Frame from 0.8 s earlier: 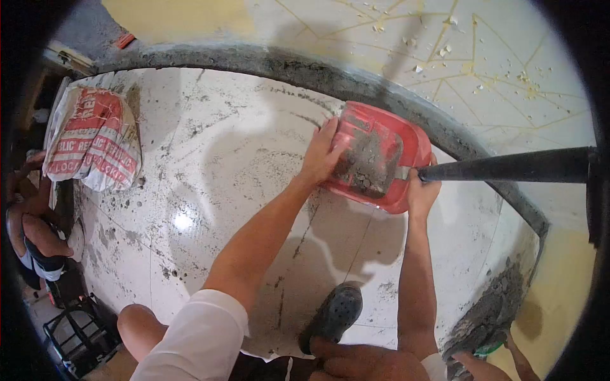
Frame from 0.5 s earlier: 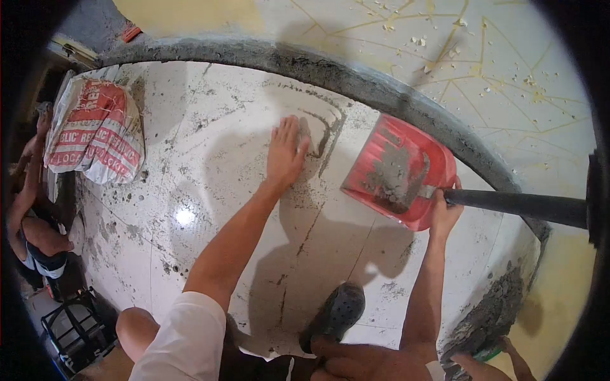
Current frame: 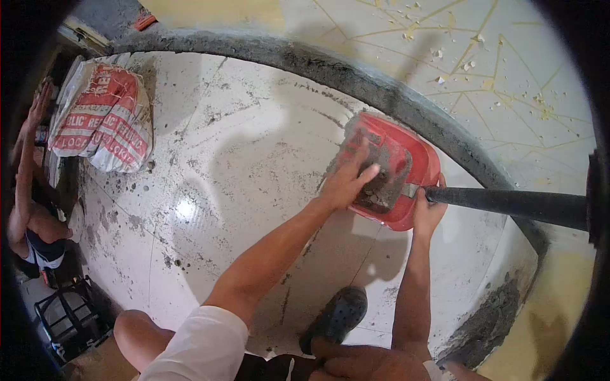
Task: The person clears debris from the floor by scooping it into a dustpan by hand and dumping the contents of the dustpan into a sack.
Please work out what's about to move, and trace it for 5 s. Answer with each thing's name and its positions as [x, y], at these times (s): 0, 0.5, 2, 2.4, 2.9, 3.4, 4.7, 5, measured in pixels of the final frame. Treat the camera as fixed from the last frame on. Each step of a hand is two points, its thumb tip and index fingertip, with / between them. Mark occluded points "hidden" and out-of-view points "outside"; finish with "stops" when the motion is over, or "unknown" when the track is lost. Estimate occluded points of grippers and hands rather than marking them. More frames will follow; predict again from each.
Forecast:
red dustpan with long black handle: [405, 179] [418, 182] [417, 189] [415, 189] [411, 191] [422, 253] hidden [20, 167]
left hand: [376, 169]/[360, 140] [364, 139]/[351, 114] [353, 176]/[338, 144] [388, 219]/[391, 192] [398, 254]/[405, 229] [286, 241]/[292, 225] [236, 204]/[236, 188] [219, 202]/[217, 188]
right hand: [418, 190]/[437, 174] [438, 190]/[455, 176] [437, 200]/[455, 187] [434, 201]/[450, 187] [433, 205]/[447, 192] [553, 296]/[577, 270] unknown

